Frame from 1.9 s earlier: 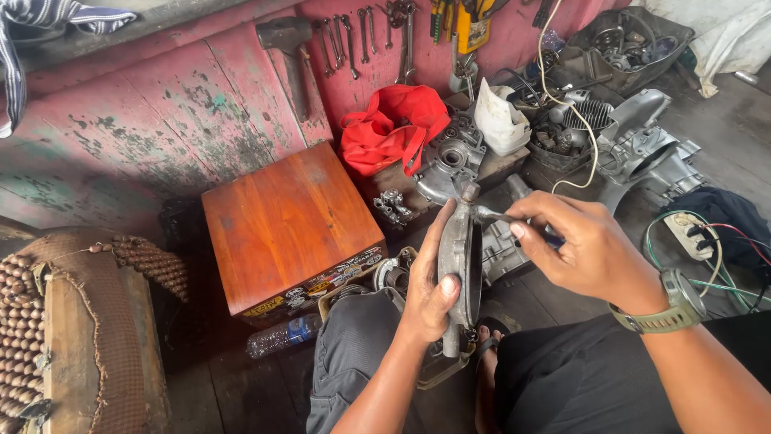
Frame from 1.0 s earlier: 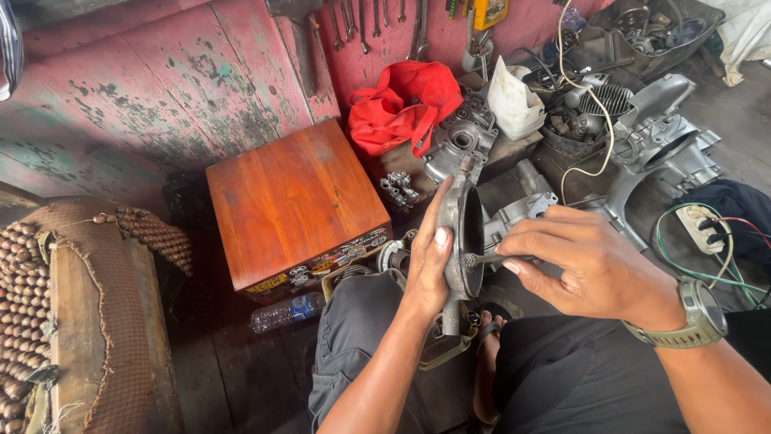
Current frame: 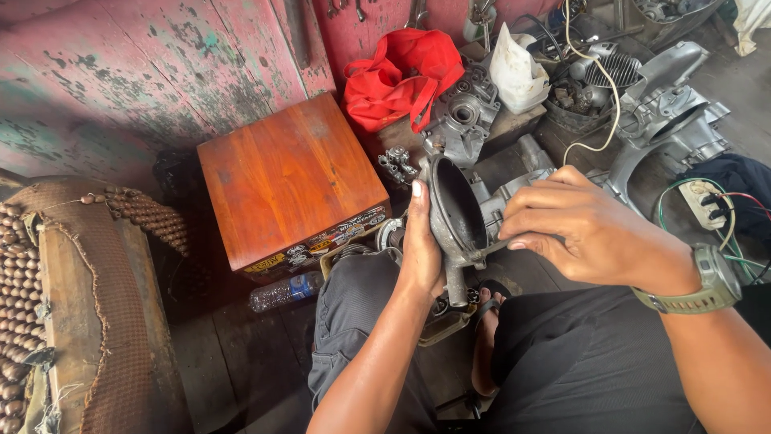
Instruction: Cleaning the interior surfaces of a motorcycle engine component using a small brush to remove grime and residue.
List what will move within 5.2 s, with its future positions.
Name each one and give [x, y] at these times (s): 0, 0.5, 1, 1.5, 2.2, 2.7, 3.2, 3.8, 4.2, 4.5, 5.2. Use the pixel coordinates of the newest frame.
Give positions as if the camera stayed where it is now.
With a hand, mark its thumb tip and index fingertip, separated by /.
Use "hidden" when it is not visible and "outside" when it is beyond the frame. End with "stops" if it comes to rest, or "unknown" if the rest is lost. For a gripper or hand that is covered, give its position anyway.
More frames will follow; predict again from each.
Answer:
round gray metal engine cover: [454, 212] [448, 209] [439, 207] [438, 208] [444, 210] [450, 213] [447, 215] [471, 208] [483, 214] [490, 220] [488, 218]
small toothbrush with blue handle: [524, 239] [524, 229] [535, 209] [515, 215] [542, 195] [561, 180] [513, 218] [532, 200] [556, 187] [576, 180] [589, 176]
left hand: [415, 183]/[456, 173] [391, 183]/[453, 174] [369, 197]/[454, 182] [383, 192]/[458, 190] [392, 191]/[466, 202] [399, 186]/[469, 188] [388, 171]/[452, 200] [533, 249]/[411, 161] [535, 261]/[439, 159] [534, 269]/[454, 170] [529, 267]/[452, 172]
right hand: [511, 243]/[505, 241] [525, 223]/[515, 236] [527, 223]/[520, 212] [492, 230]/[503, 229] [508, 208]/[529, 214] [527, 182]/[543, 196] [488, 225]/[482, 214] [508, 197]/[503, 211] [538, 186]/[532, 194] [548, 198]/[559, 193] [552, 188]/[583, 180]

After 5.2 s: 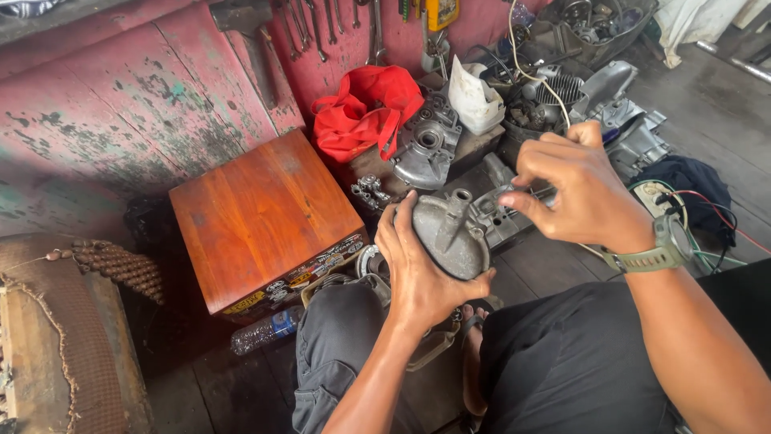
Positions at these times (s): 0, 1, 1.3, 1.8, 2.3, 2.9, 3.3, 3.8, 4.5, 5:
round gray metal engine cover: [449, 236] [454, 237] [455, 237] [455, 238] [455, 238] [445, 232] [432, 228] [428, 228] [428, 228] [422, 228]
small toothbrush with blue handle: [534, 189] [527, 200] [533, 197] [529, 204] [531, 204] [521, 204] [507, 223] [517, 219] [513, 214] [505, 227]
left hand: [492, 279]/[411, 196] [493, 279]/[416, 198] [495, 280]/[417, 196] [496, 283]/[417, 197] [497, 283]/[416, 197] [493, 265]/[403, 196] [486, 254]/[386, 195] [482, 251]/[381, 196] [482, 252]/[380, 196] [479, 249]/[372, 202]
right hand: [502, 203]/[530, 193] [492, 225]/[518, 216] [496, 215]/[526, 209] [492, 221]/[519, 219] [493, 223]/[520, 211] [486, 219]/[508, 208] [474, 230]/[507, 224] [484, 219]/[519, 220] [482, 221]/[509, 215] [475, 235]/[510, 230]

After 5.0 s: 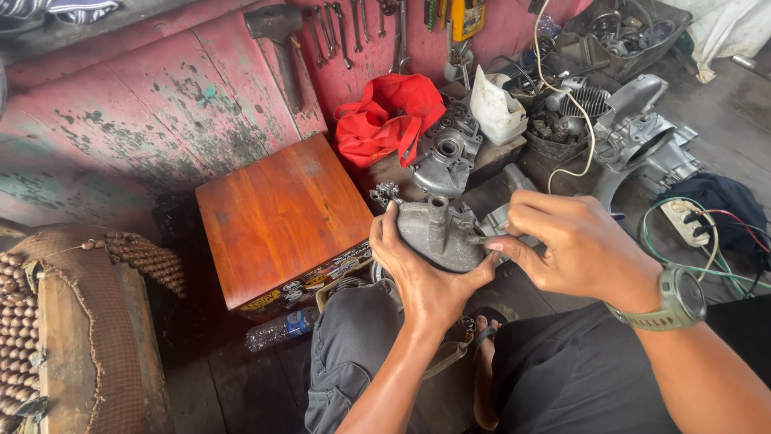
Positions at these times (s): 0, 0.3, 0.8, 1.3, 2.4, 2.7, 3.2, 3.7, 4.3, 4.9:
round gray metal engine cover: [440, 235] [429, 237] [421, 239] [425, 242] [419, 241] [415, 241] [425, 244] [434, 244] [427, 237] [445, 255]
small toothbrush with blue handle: [524, 237] [520, 242] [511, 247] [498, 249] [514, 245] [518, 249] [514, 248] [536, 236] [557, 203] [567, 209]
left hand: [497, 259]/[392, 207] [492, 254]/[378, 210] [482, 248]/[369, 215] [488, 253]/[374, 218] [482, 246]/[346, 213] [477, 251]/[342, 216] [490, 256]/[360, 218] [496, 260]/[365, 215] [467, 264]/[398, 198] [372, 264]/[470, 201]
right hand: [493, 244]/[529, 242] [492, 244]/[534, 247] [479, 244]/[518, 249] [469, 244]/[500, 252] [484, 236]/[509, 249] [487, 238]/[514, 250] [479, 241]/[501, 249] [497, 216]/[517, 224] [535, 202]/[553, 206] [542, 203]/[555, 200]

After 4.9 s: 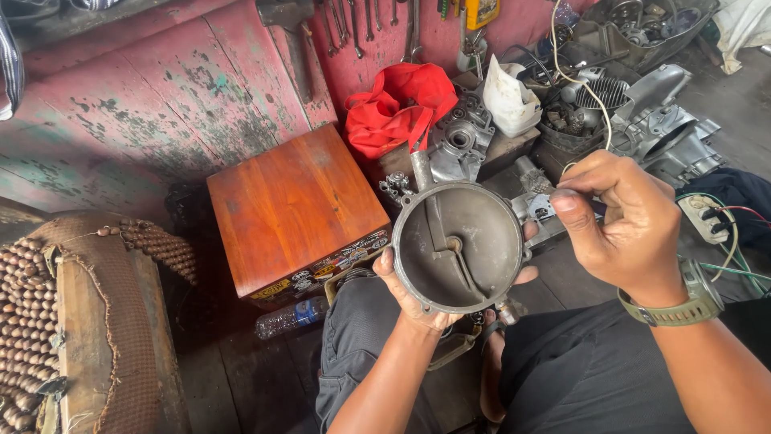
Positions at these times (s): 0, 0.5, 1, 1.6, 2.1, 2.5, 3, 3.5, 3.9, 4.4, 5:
round gray metal engine cover: [458, 247] [461, 248] [453, 239] [446, 237] [448, 239] [443, 238] [444, 239] [445, 240] [436, 238] [427, 233] [411, 219]
small toothbrush with blue handle: [585, 201] [583, 201] [576, 204] [551, 210] [541, 218] [528, 224] [525, 232] [527, 244] [529, 238] [520, 254] [503, 261]
left hand: [384, 254]/[484, 193] [385, 253]/[479, 196] [373, 236]/[472, 192] [375, 244]/[458, 198] [376, 255]/[447, 206] [380, 255]/[429, 208] [398, 268]/[433, 210] [400, 274]/[433, 216] [384, 268]/[418, 211] [359, 255]/[411, 210] [343, 230]/[413, 177]
right hand: [560, 195]/[574, 192] [562, 199]/[567, 187] [556, 202]/[560, 185] [544, 212]/[541, 198] [534, 221]/[530, 212] [533, 227]/[529, 228] [518, 234]/[525, 242] [531, 249]/[525, 248] [533, 247]/[527, 247] [525, 262]/[513, 261] [499, 267]/[493, 256]

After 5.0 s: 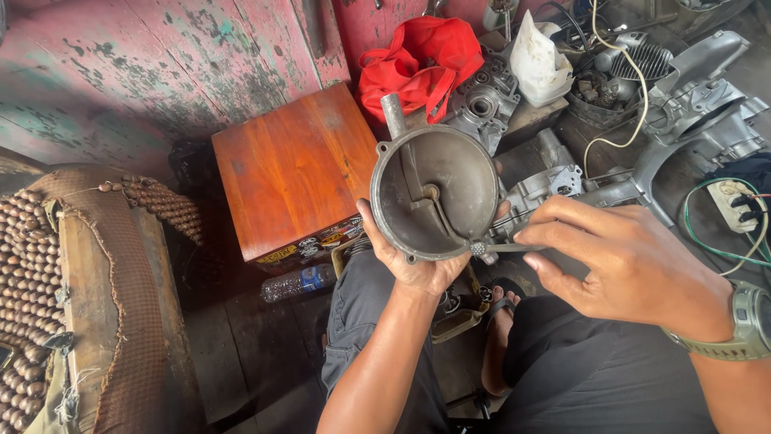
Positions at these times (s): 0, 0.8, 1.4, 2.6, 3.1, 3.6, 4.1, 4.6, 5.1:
round gray metal engine cover: [434, 194] [452, 194] [484, 211] [495, 213] [507, 222] [500, 215] [481, 217] [476, 210] [495, 228]
small toothbrush with blue handle: [536, 247] [527, 238] [527, 248] [556, 260] [538, 232] [535, 238] [531, 260] [540, 257] [538, 212]
left hand: [359, 203]/[439, 147] [382, 187]/[463, 160] [433, 184]/[521, 190] [438, 181]/[520, 187] [464, 188]/[541, 194] [456, 182]/[537, 185] [425, 183]/[510, 186] [413, 175]/[501, 173] [447, 201]/[518, 201]
right hand: [531, 253]/[525, 240] [520, 244]/[522, 245] [518, 248]/[526, 251] [549, 269]/[549, 267] [531, 234]/[541, 238] [522, 240]/[538, 247] [520, 270]/[529, 269] [533, 264]/[536, 262] [522, 224]/[527, 214]

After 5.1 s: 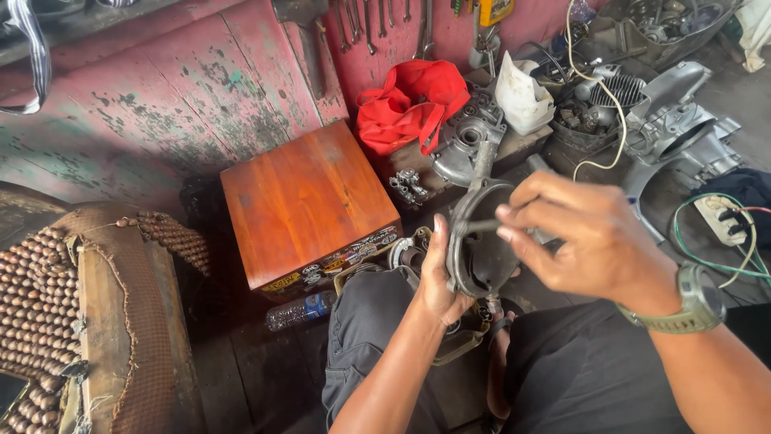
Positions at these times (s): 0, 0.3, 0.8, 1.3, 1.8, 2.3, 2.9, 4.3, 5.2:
round gray metal engine cover: [483, 241] [488, 242] [466, 241] [460, 242] [444, 224] hidden hidden hidden hidden
small toothbrush with blue handle: [514, 222] [539, 201] [612, 168] [602, 173] [583, 178] [558, 201] [540, 213] [538, 213] [557, 204]
left hand: [437, 218]/[502, 216] [441, 226]/[497, 211] [414, 229]/[492, 204] [393, 234]/[445, 212] [380, 258]/[428, 236] unknown
right hand: [501, 232]/[505, 224] [525, 211]/[529, 209] [599, 165]/[600, 161] [587, 172]/[581, 162] [571, 183]/[567, 172] [557, 207]/[546, 218] [555, 220]/[533, 233] [557, 219]/[530, 234] [556, 206]/[555, 224]

